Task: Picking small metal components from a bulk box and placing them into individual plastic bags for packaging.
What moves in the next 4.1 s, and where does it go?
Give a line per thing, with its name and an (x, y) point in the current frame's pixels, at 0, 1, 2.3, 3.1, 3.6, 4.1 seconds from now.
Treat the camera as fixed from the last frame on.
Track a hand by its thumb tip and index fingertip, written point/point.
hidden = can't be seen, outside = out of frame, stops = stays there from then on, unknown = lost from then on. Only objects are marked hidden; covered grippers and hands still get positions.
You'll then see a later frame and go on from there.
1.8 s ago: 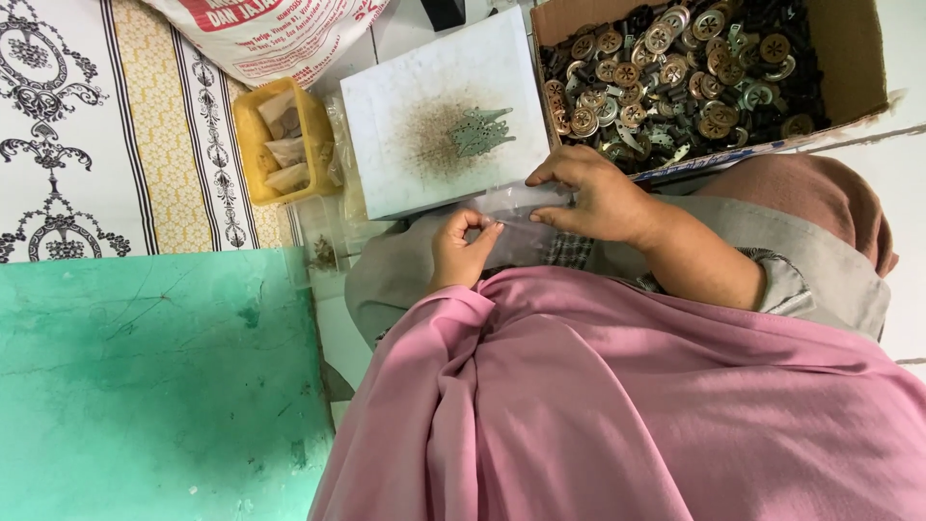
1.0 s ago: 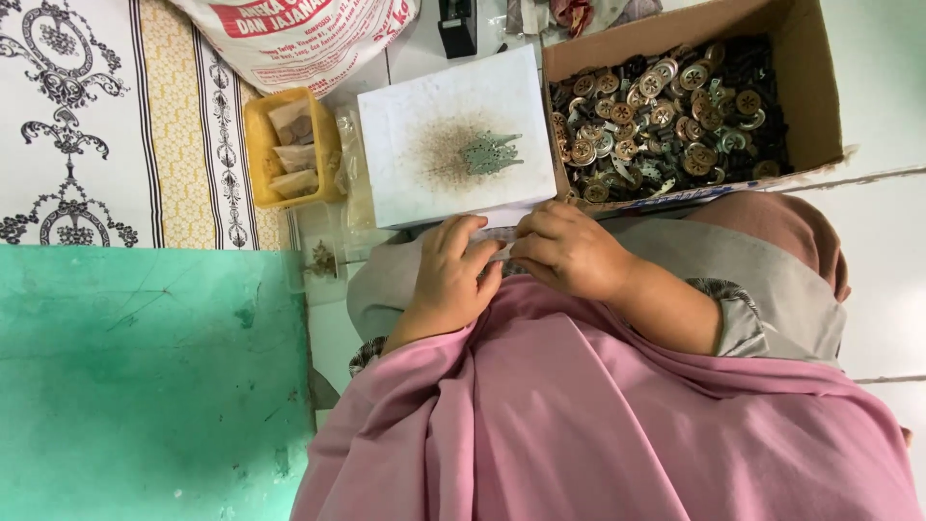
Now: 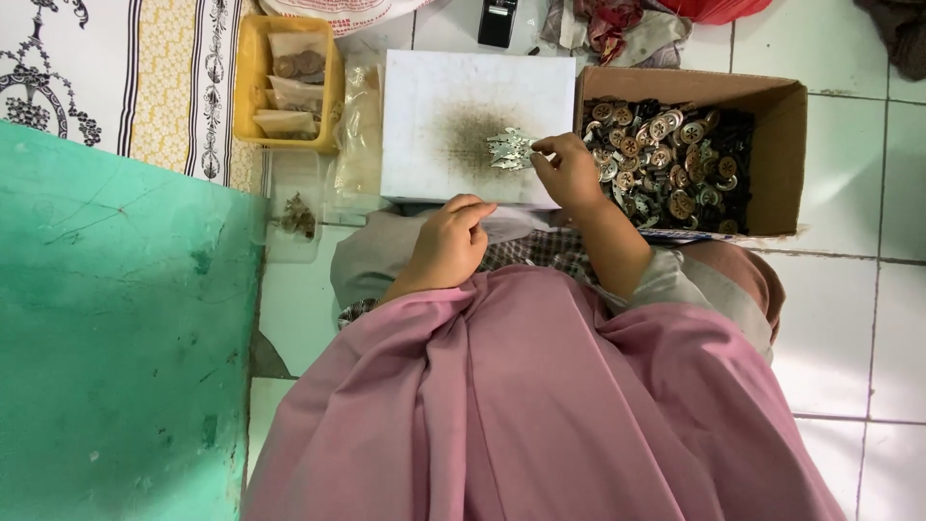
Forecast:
clear plastic bag: (509, 226) (508, 209) (474, 209) (476, 218) (483, 226) (487, 243)
left hand: (474, 225)/(494, 205) (477, 200)/(497, 178) (438, 197)/(461, 171) (447, 202)/(467, 176) (452, 213)/(479, 188) (460, 233)/(486, 209)
right hand: (533, 159)/(534, 148) (538, 141)/(529, 132) (512, 145)/(518, 141) (519, 145)/(515, 139) (521, 124)/(514, 110) (515, 139)/(518, 133)

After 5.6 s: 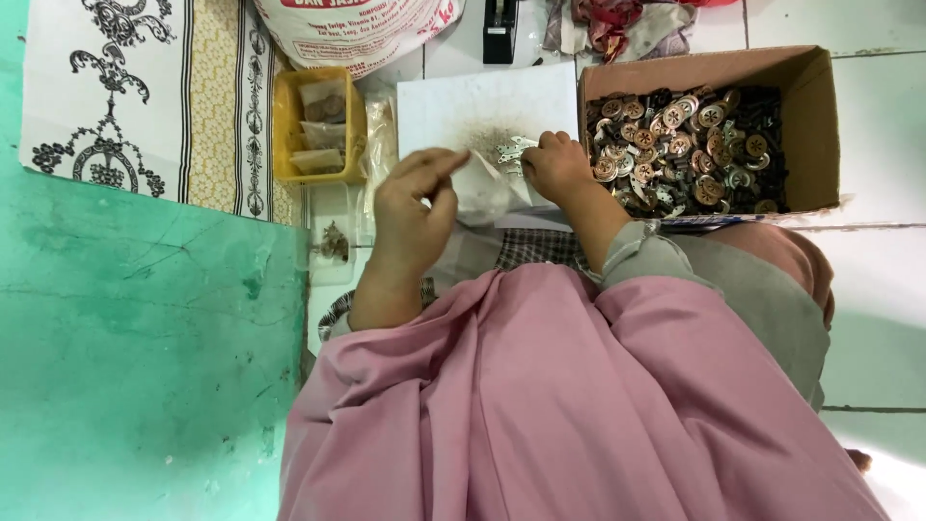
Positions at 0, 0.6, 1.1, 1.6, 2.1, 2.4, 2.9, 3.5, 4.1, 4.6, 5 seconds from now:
clear plastic bag: (480, 195) (480, 201) (469, 195) (480, 202) (487, 214) (488, 212) (487, 238) (489, 238) (489, 232) (482, 232) (473, 238)
small flat metal piece: hidden hidden hidden (535, 171) (516, 147) (485, 211) hidden hidden hidden hidden hidden
small flat metal piece: hidden hidden hidden hidden hidden hidden (516, 165) (516, 163) (502, 150) hidden hidden
left hand: (445, 182)/(470, 155) (453, 192)/(474, 167) (442, 176)/(453, 145) (452, 197)/(466, 167) (458, 202)/(472, 174) (459, 202)/(475, 177) (459, 222)/(477, 196) (464, 231)/(482, 205) (465, 224)/(481, 198) (456, 222)/(465, 195) (448, 234)/(462, 206)
right hand: (527, 163)/(528, 158) (528, 150)/(508, 154) (545, 130)/(539, 121) (543, 177)/(546, 175) (542, 153)/(532, 148) (505, 168)/(495, 162) (526, 164)/(527, 160) (532, 168)/(534, 168) (529, 158)/(514, 156) (533, 153)/(525, 143) (520, 153)/(521, 148)

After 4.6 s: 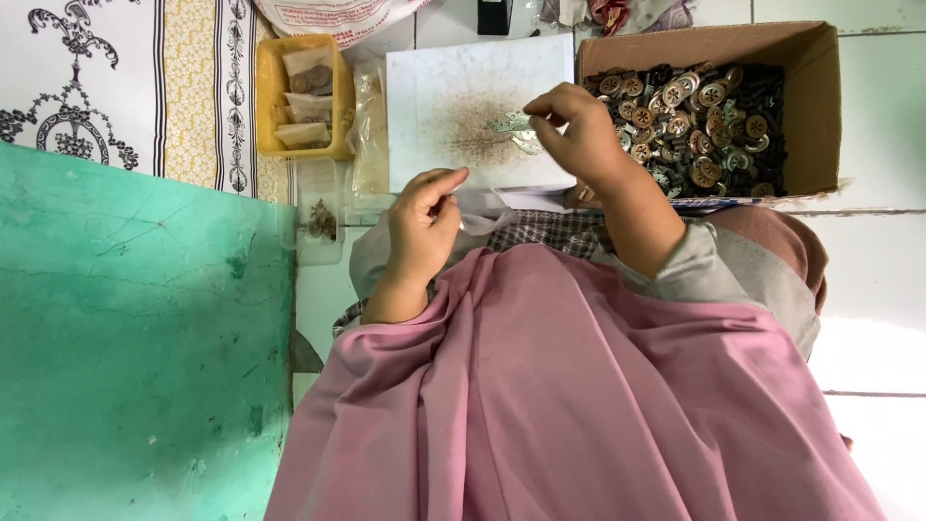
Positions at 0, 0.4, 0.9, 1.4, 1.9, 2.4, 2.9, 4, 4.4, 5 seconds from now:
clear plastic bag: (482, 211) (472, 218) (473, 217) (479, 214) (485, 203) (483, 205) (486, 216) (504, 218) (502, 224) (496, 214)
small flat metal piece: hidden hidden hidden hidden hidden hidden hidden hidden (534, 128) (524, 160)
left hand: (455, 201)/(464, 172) (446, 213)/(461, 184) (449, 214)/(462, 186) (453, 208)/(467, 179) (458, 195)/(470, 169) (458, 201)/(469, 173) (465, 211)/(476, 184) (477, 209)/(488, 182) (475, 220)/(489, 196) (469, 210)/(484, 184)
right hand: (535, 126)/(527, 116) (522, 126)/(523, 121) (522, 131)/(525, 126) (517, 123)/(513, 119) (506, 129)/(493, 126) (541, 123)/(539, 111) (550, 133)/(552, 131) (534, 141)/(530, 134) (550, 148)/(555, 146) (552, 156)/(541, 151)

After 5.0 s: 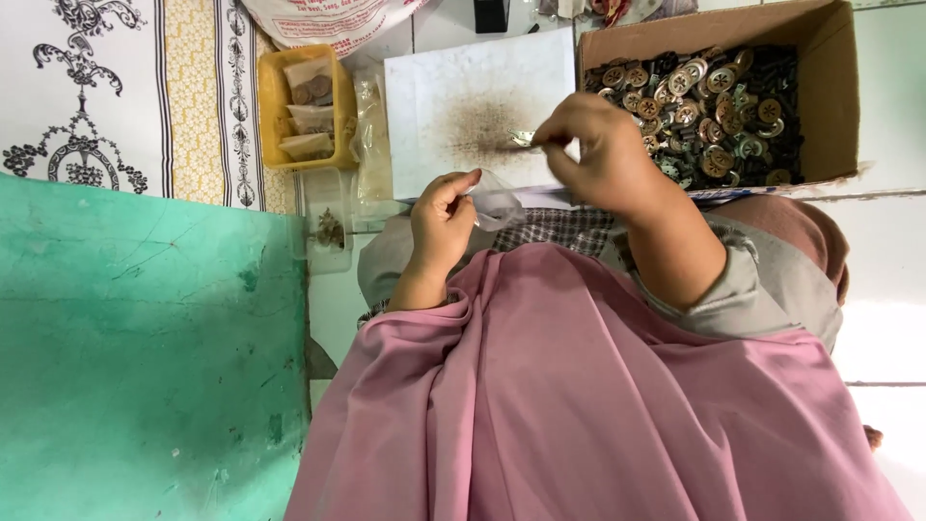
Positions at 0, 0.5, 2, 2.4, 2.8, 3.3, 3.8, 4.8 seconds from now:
clear plastic bag: (495, 204) (493, 194) (504, 195) (504, 196) (506, 199) (519, 212) (524, 204) (503, 194)
small flat metal piece: hidden (525, 129) (527, 128) (519, 91) hidden hidden hidden hidden
small flat metal piece: hidden (526, 139) (526, 139) (526, 139) (525, 137) (525, 134) (532, 126) (525, 98)
left hand: (467, 202)/(481, 174) (459, 185)/(476, 153) (475, 195)/(488, 162) (476, 191)/(484, 163) (476, 193)/(491, 164) (487, 204)/(505, 179) (485, 193)/(500, 169) (475, 193)/(483, 163)
right hand: (546, 141)/(535, 137) (538, 102)/(534, 98) (533, 134)/(541, 128) (544, 99)/(530, 90) (519, 129)/(507, 119) (536, 140)/(541, 126) (539, 139)/(545, 132) (550, 107)/(535, 102)

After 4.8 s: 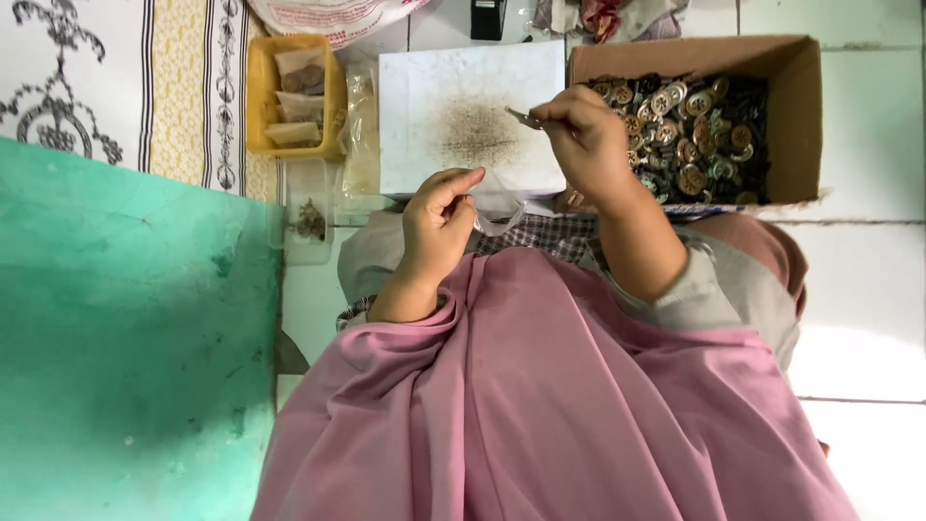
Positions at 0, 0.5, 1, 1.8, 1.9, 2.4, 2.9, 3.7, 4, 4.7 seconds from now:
clear plastic bag: (496, 205) (478, 194) (482, 212) (503, 105) (492, 112) (499, 141) (503, 156) stops
left hand: (469, 203)/(480, 175) (453, 192)/(466, 164) (448, 210)/(440, 214) (477, 98)/(479, 105) (485, 143)/(485, 149) (499, 217)/(495, 204) (502, 147)/(505, 111) (508, 161)/(501, 120) (509, 171)/(500, 126) (511, 190)/(502, 143)
right hand: (545, 129)/(532, 122) (484, 210)/(488, 191) (516, 196)/(510, 190) (532, 99)/(529, 100) (540, 142)/(532, 139) (525, 211)/(529, 195) (514, 149)/(513, 118) (512, 154)/(514, 118) (511, 148)/(515, 114) (521, 208)/(517, 167)

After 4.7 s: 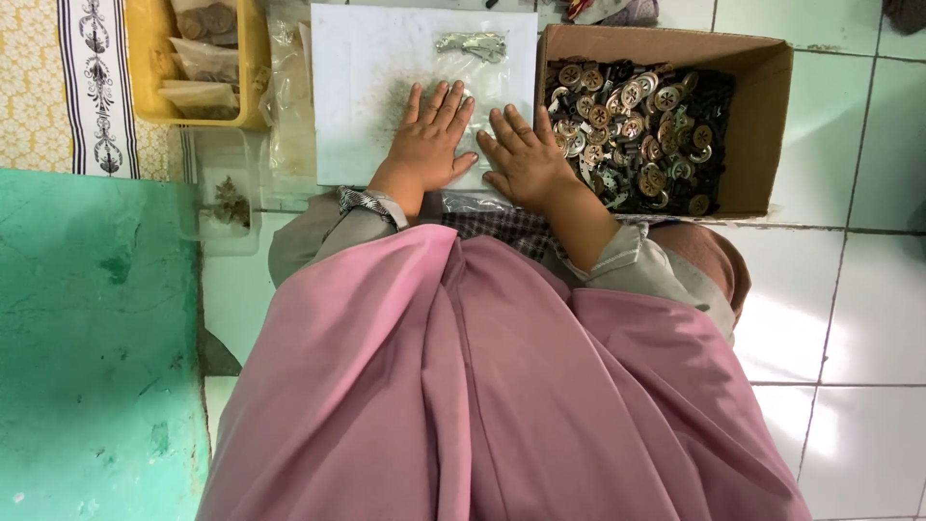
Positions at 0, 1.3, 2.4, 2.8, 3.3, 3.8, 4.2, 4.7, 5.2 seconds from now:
clear plastic bag: (473, 116) (475, 101) (473, 109) (473, 121) (476, 121) (464, 133) (472, 138) (470, 135) (466, 143)
left hand: (475, 155)/(468, 97) (458, 180)/(453, 170) (460, 172)/(465, 168) (459, 172)/(462, 166) (467, 178)/(465, 169) (457, 173)/(457, 179) (453, 164)/(456, 155) (460, 168)/(458, 169) (455, 163)/(455, 158)
right hand: (485, 178)/(483, 130) (505, 169)/(505, 163) (502, 178)/(497, 164) (508, 171)/(503, 165) (507, 158)/(512, 139) (500, 181)/(496, 179) (502, 159)/(504, 140) (491, 175)/(493, 161) (501, 168)/(496, 155)

